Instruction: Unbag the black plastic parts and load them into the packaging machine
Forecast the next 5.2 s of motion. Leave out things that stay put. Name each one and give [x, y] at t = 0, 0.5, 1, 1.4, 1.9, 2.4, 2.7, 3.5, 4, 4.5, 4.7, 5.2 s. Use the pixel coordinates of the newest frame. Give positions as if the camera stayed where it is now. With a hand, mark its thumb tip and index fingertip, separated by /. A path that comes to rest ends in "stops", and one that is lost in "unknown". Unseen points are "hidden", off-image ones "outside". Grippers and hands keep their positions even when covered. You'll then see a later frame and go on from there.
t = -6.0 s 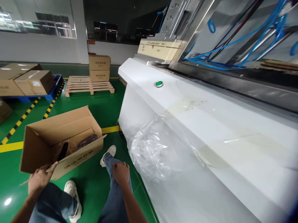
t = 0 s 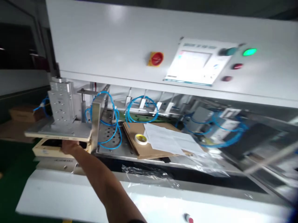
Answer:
black plastic switch panel: [60, 144] [62, 155] outside [121, 205] [158, 198] [160, 198] [159, 199] [156, 197] [155, 195] [153, 195] [158, 200] [159, 202]
right hand: [57, 141]/[63, 140] [54, 165]/[55, 152] outside outside/[153, 220] outside/[156, 217] outside/[155, 214] outside/[156, 213] [169, 212]/[163, 200] [178, 201]/[171, 194] [146, 205]/[146, 186] [148, 205]/[146, 187] [156, 207]/[148, 193]

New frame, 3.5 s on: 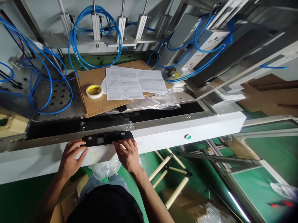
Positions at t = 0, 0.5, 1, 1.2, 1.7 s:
left hand: [85, 148]/[87, 148] [87, 139]/[87, 139] [88, 139]/[89, 136] [98, 145]/[98, 133] [97, 144]/[103, 135]
right hand: [117, 145]/[112, 139] [127, 135]/[122, 131] [100, 145]/[99, 132] [102, 144]/[100, 133] [105, 145]/[98, 138]

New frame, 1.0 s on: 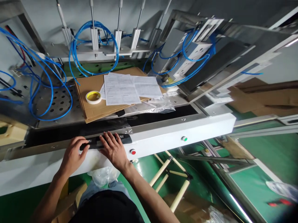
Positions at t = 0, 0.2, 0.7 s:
left hand: [88, 144]/[89, 141] [98, 150]/[98, 138] [97, 149]/[102, 139]
right hand: [99, 150]/[99, 136] [101, 149]/[99, 138] [105, 150]/[98, 143]

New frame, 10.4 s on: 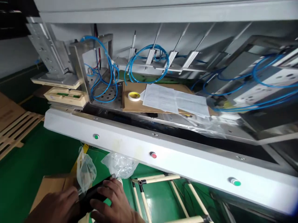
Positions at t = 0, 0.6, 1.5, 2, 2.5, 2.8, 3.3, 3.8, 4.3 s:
black plastic switch panel: [92, 198] [128, 177] [123, 142] [123, 144] [122, 143] [122, 144] [127, 151] [128, 146] [108, 140]
clear plastic bag: hidden [135, 151] [134, 135] [128, 126] [131, 125] [133, 126] stops
right hand: [92, 210]/[91, 199] [141, 180]/[136, 165] [130, 147]/[129, 133] [131, 147]/[126, 135] [130, 147]/[126, 135] [130, 148]/[126, 135] [136, 155]/[130, 144] [133, 144]/[130, 138] [118, 143]/[111, 134]

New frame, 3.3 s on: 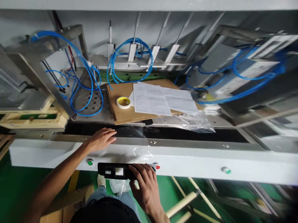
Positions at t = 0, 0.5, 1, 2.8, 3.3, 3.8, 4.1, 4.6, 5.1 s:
black plastic switch panel: [125, 172] [126, 171] [98, 178] [34, 110] [36, 112] [35, 117] stops
left hand: [113, 138]/[116, 134] [105, 167]/[108, 157] unknown
right hand: [136, 176]/[128, 165] [132, 170]/[127, 165] [115, 179]/[103, 170] [36, 111]/[45, 110] [56, 123]/[56, 111] [53, 161]/[52, 149] [129, 170]/[128, 162] [217, 180]/[227, 176] [216, 176]/[225, 171]

